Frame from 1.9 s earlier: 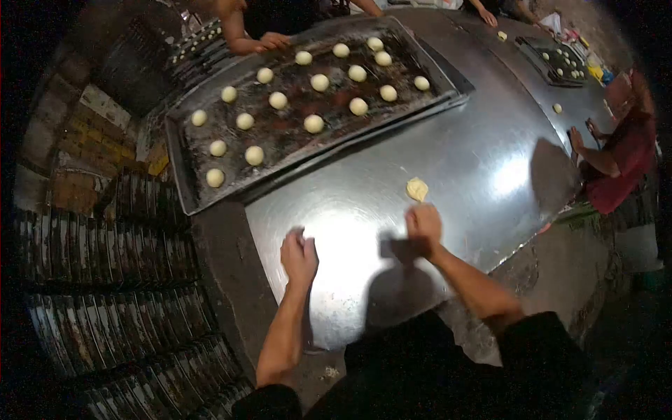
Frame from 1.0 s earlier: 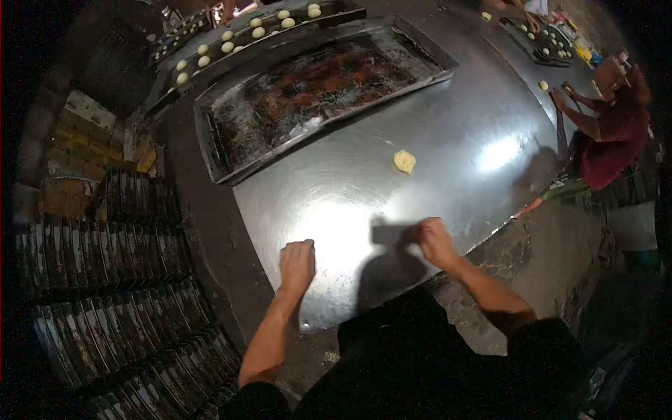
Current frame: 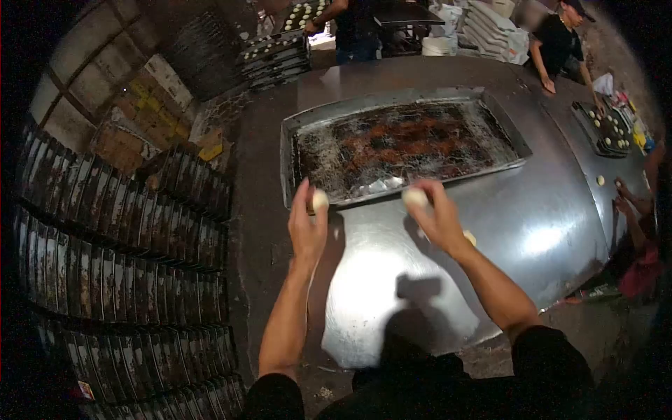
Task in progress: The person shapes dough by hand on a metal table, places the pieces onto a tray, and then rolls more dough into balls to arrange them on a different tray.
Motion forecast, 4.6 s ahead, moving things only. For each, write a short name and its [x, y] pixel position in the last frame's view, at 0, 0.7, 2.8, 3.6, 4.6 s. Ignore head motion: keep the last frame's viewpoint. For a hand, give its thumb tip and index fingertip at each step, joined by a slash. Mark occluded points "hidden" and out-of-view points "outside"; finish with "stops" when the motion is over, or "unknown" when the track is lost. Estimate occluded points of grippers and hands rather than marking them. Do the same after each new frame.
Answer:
pale dough ball: [319, 199] [325, 185] stops
pale dough ball: [414, 197] [374, 172] stops
pale yellow dough piece: [468, 239] [470, 259] hidden [460, 257] hidden
left hand: [322, 203]/[305, 181] [359, 296]/[350, 276] [366, 298]/[355, 275] unknown
right hand: [409, 203]/[416, 185] [471, 260]/[473, 253] [475, 296]/[478, 295] [451, 263]/[455, 259] [430, 163]/[427, 153]

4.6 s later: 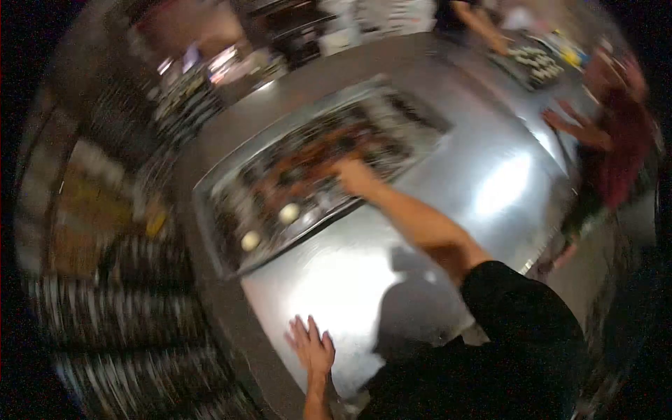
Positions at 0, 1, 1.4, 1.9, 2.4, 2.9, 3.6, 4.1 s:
pale dough ball: [250, 241] [280, 224] [385, 265] [500, 159] [461, 135] [454, 66] [442, 90] [442, 90]
pale dough ball: [289, 213] [324, 200] [397, 248] [518, 148] [472, 125] [460, 57] [455, 95] [455, 95]
pale yellow dough piece: hidden [338, 223] [399, 277] [506, 179] [467, 150] [463, 74] [466, 96] [466, 96]
left hand: [325, 334]/[309, 317] [286, 226]/[267, 206] [366, 298]/[343, 265] [360, 327]/[338, 315] [363, 325]/[342, 317] [366, 319]/[345, 311] [371, 312]/[353, 304] [368, 315]/[350, 309]
right hand: [340, 182]/[335, 173] [333, 196]/[319, 203] [413, 248]/[388, 249] [536, 154]/[509, 146] [489, 121]/[466, 122] [467, 55]/[454, 60] [461, 60]/[461, 57] [433, 122]/[429, 113]

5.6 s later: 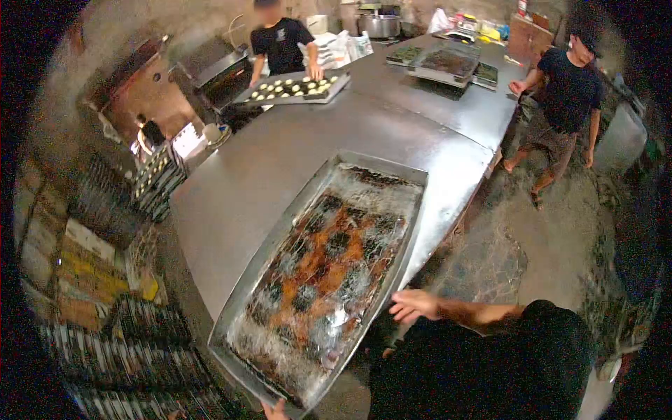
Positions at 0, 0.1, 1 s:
large rust-stained metal baking tray: [328, 271] [321, 269] [341, 241]
left hand: [269, 380]/[261, 376] [270, 378]/[261, 374] [255, 366]/[243, 350]
right hand: [394, 295]/[391, 299] [379, 292]/[376, 294] [374, 318]/[373, 316]

